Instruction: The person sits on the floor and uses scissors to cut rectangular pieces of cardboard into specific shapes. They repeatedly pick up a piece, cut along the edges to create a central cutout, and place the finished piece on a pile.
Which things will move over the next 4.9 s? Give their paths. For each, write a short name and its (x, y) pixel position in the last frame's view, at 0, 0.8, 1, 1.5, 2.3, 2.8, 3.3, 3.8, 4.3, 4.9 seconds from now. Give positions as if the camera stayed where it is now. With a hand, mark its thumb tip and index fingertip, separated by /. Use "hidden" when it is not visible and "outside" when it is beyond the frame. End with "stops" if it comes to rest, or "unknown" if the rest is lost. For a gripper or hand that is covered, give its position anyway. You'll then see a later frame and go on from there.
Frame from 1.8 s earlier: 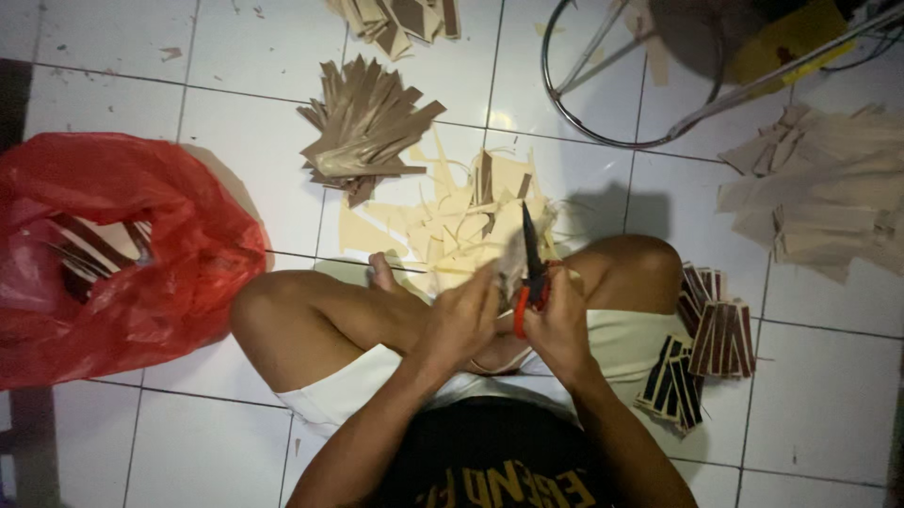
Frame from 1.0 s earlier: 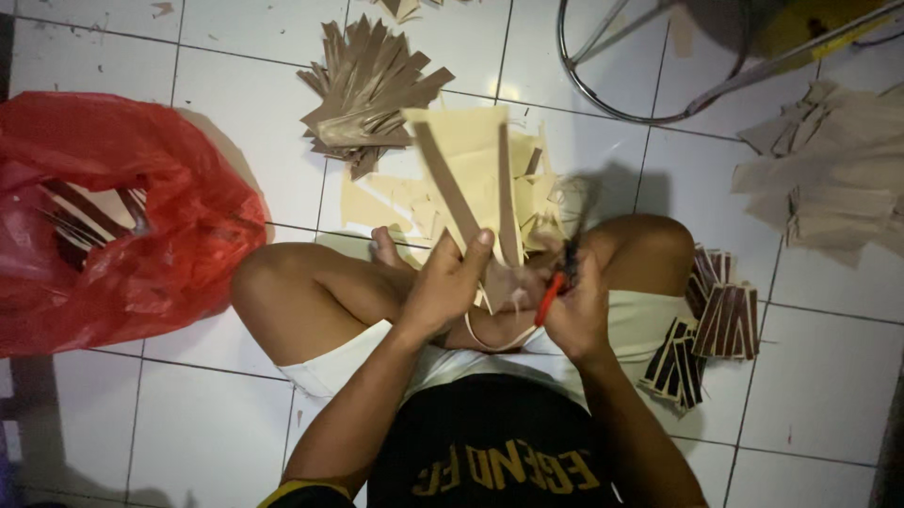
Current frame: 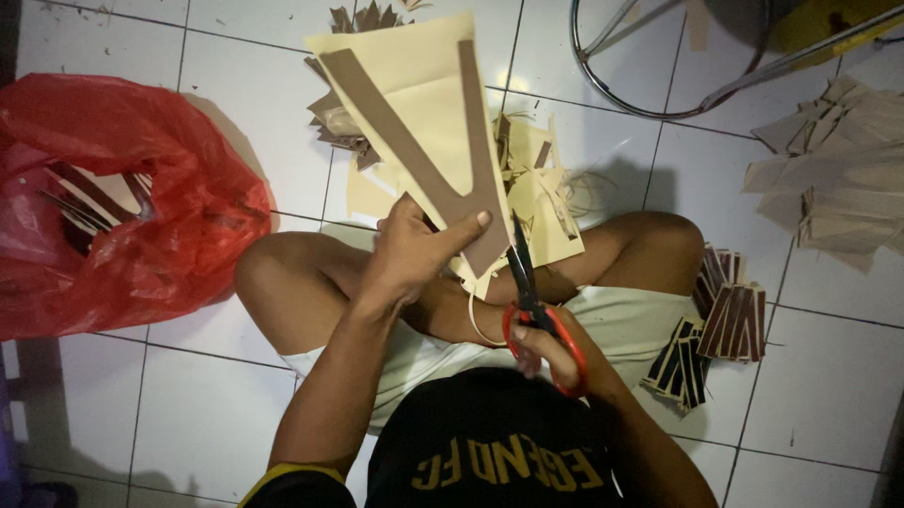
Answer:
red-handled scissors: (528, 303) (531, 312) (532, 302) (544, 296) (555, 280) (566, 275) (543, 321) (534, 308) (548, 300) (628, 258)
brown V-shaped piece on cream cardboard: (428, 152) (444, 176) (455, 184) (475, 207) (498, 254) (468, 231) (431, 194) (444, 204) (443, 207) (499, 219)
left hand: (484, 217)/(482, 203) (482, 201)/(483, 187) (492, 220)/(470, 227) (511, 231)/(497, 242) (527, 280)/(521, 259) (497, 252)/(497, 244) (477, 214)/(477, 221) (490, 221)/(484, 219) (486, 226)/(484, 222) (512, 289)/(494, 245)
right hand: (523, 327)/(520, 340) (522, 336)/(529, 360) (522, 329)/(521, 344) (531, 321)/(526, 348) (540, 302)/(517, 317) (544, 293)/(544, 317) (523, 333)/(530, 325) (523, 341)/(520, 338) (530, 320)/(525, 341) (570, 263)/(557, 261)

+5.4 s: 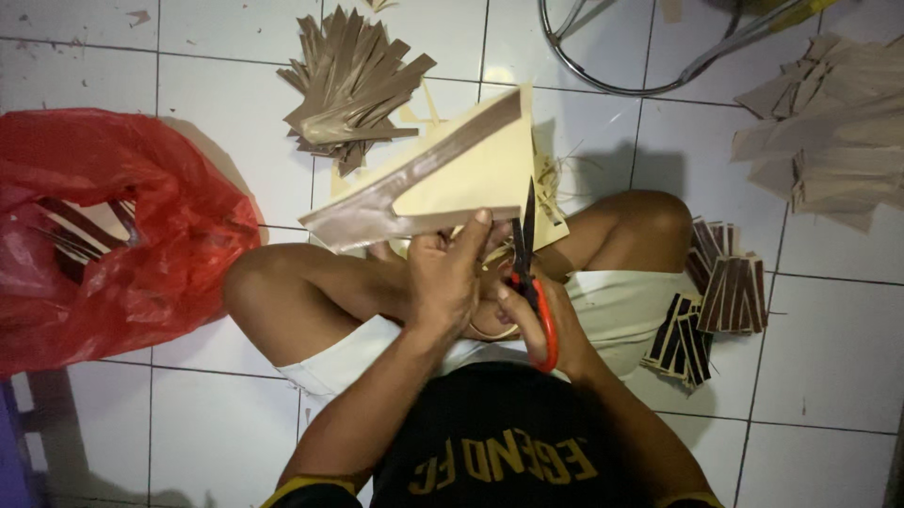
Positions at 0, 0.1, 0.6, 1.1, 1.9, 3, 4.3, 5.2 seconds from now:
red-handled scissors: (524, 275) (527, 268) (529, 285) (521, 301) (514, 293) (523, 297) (534, 307) (536, 304)
brown V-shaped piece on cream cardboard: (435, 186) (438, 186) (449, 145) (475, 140) (498, 181) (508, 183) (507, 181) (515, 187)
left hand: (481, 215)/(483, 200) (489, 217)/(491, 205) (468, 203)/(462, 184) (472, 217)/(475, 189) (475, 217)/(477, 186) (464, 208)/(465, 195) (462, 220)/(464, 206) (487, 231)/(484, 213)
right hand: (505, 290)/(502, 290) (506, 284)/(501, 289) (512, 307)/(518, 328) (517, 333)/(524, 351) (506, 318)/(508, 335) (512, 322)/(525, 342) (530, 338)/(544, 357) (523, 330)/(537, 350)

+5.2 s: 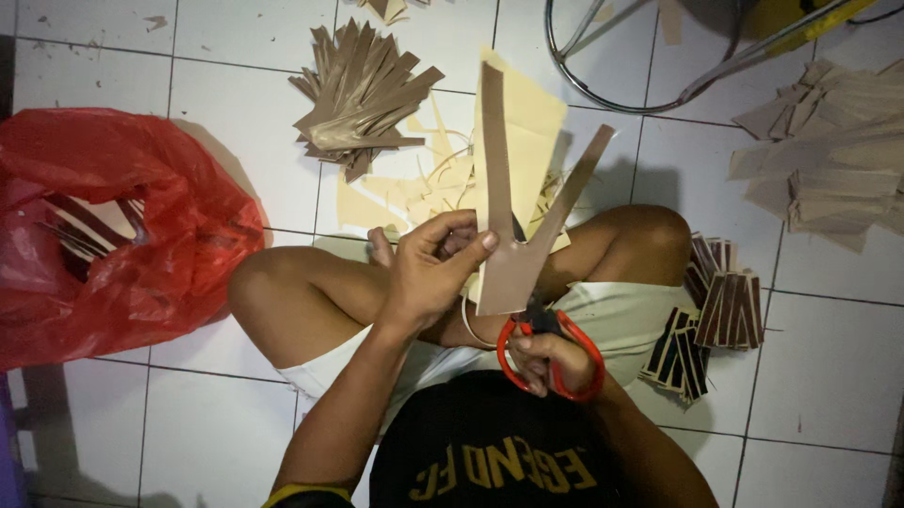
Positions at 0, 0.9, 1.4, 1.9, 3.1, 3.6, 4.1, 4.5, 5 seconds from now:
red-handled scissors: (537, 313) (532, 320) (527, 295) (523, 291) (536, 292) (515, 300) (517, 308) (524, 300) (530, 302)
brown V-shaped piece on cream cardboard: (520, 198) (511, 228) (508, 269) (511, 302) (413, 91) (416, 112) (430, 132) (445, 159) (455, 183)
left hand: (490, 240)/(488, 222) (482, 233)/(453, 187) (477, 224)/(449, 166) (480, 217)/(470, 186) (398, 184)/(389, 160) (477, 227)/(481, 205) (468, 218)/(454, 179) (473, 215)/(454, 170) (475, 230)/(469, 206)
right hand: (524, 338)/(537, 359) (520, 339)/(523, 358) (520, 325)/(506, 344) (523, 326)/(500, 318) (520, 310)/(521, 311) (506, 325)/(512, 347) (506, 331)/(514, 349) (509, 322)/(513, 341) (511, 323)/(516, 343)

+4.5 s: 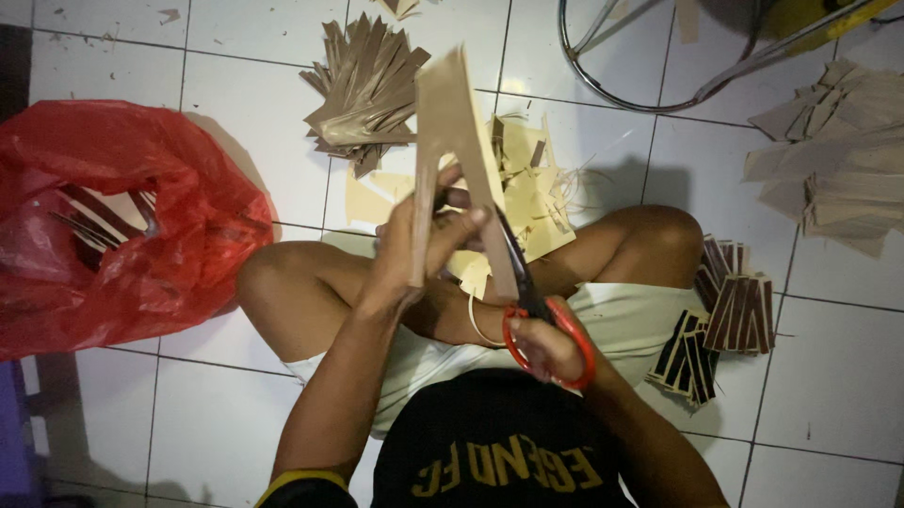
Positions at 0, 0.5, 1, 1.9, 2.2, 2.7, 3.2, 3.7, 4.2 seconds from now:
red-handled scissors: (531, 299) (537, 302) (528, 313) (533, 311) (534, 315) (539, 302) (537, 289) (591, 293) (579, 307)
brown V-shaped piece on cream cardboard: (455, 155) (464, 180) (446, 213) (472, 236) (478, 244) (489, 256) (500, 278) (392, 172) (371, 102)
left hand: (482, 213)/(464, 167) (483, 228)/(477, 204) (453, 192)/(442, 162) (482, 218)/(463, 170) (490, 222)/(471, 174) (495, 229)/(480, 180) (501, 239)/(495, 199) (352, 160)/(342, 127) (454, 140)/(437, 122)
right hand: (516, 321)/(519, 340) (517, 322)/(522, 342) (525, 345)/(533, 361) (522, 329)/(528, 359) (528, 338)/(524, 358) (527, 326)/(525, 349) (535, 317)/(519, 335) (571, 305)/(575, 328) (558, 319)/(561, 335)

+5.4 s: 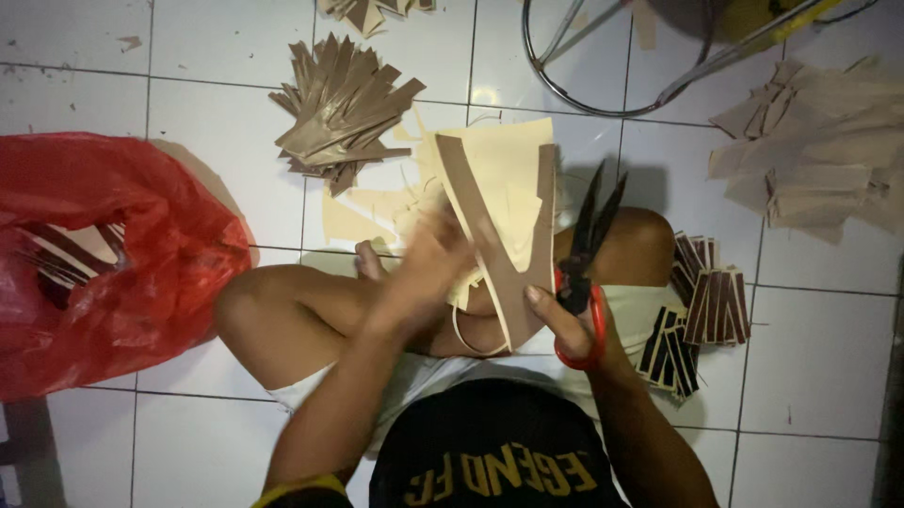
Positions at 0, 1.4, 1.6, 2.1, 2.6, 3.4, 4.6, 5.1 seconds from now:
red-handled scissors: (578, 268) (564, 234) (525, 283) (516, 310) (516, 311) (521, 319) (526, 301) (528, 287)
brown V-shaped piece on cream cardboard: (504, 233) (399, 219) (369, 183) (400, 166) (427, 177) (420, 189) (459, 259) (473, 278)
left hand: (492, 230)/(484, 205) (435, 264)/(412, 226) (446, 231)/(409, 197) (467, 245)/(455, 218) (479, 264)/(480, 240) (479, 266)/(476, 248) (488, 267)/(482, 265) (495, 286)/(492, 274)
right hand: (537, 293)/(529, 277) (548, 259)/(572, 244) (509, 295)/(513, 297) (509, 339)/(514, 357) (513, 339)/(517, 360) (517, 348)/(524, 366) (515, 322)/(511, 348) (515, 312)/(501, 330)

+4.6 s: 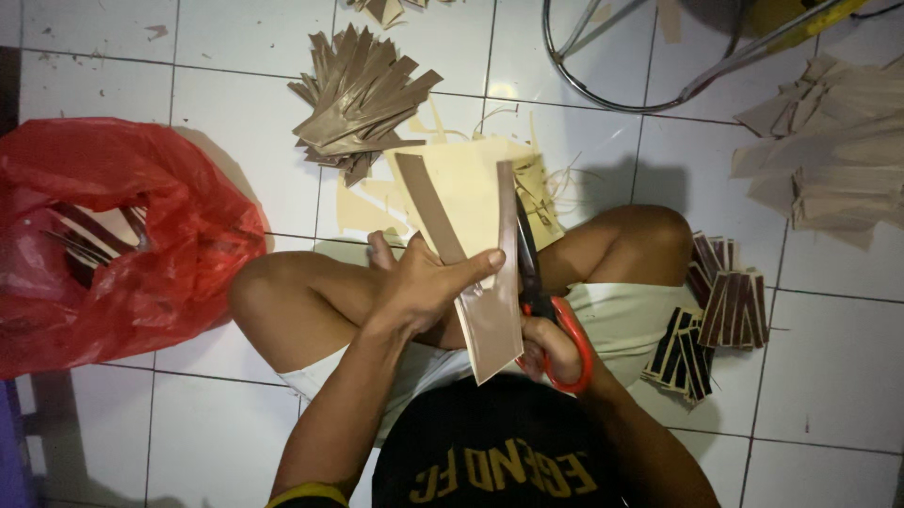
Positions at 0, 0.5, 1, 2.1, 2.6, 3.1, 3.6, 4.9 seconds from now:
red-handled scissors: (537, 296) (539, 282) (607, 250) (521, 307) (519, 307) (516, 307) (526, 310) (527, 311)
brown V-shaped piece on cream cardboard: (470, 251) (484, 271) (447, 273) (499, 174) (490, 161) (493, 201) (499, 215) (528, 195)
left hand: (499, 259)/(493, 258) (506, 279)/(503, 268) (474, 284)/(488, 267) (463, 220)/(440, 193) (480, 234)/(474, 216) (464, 223)/(466, 208) (477, 238)/(476, 210) (463, 238)/(460, 206)
right hand: (525, 317)/(520, 343) (525, 307)/(511, 325) (551, 257)/(542, 258) (509, 330)/(515, 348) (512, 331)/(517, 352) (509, 333)/(514, 357) (510, 331)/(516, 352) (519, 339)/(532, 365)

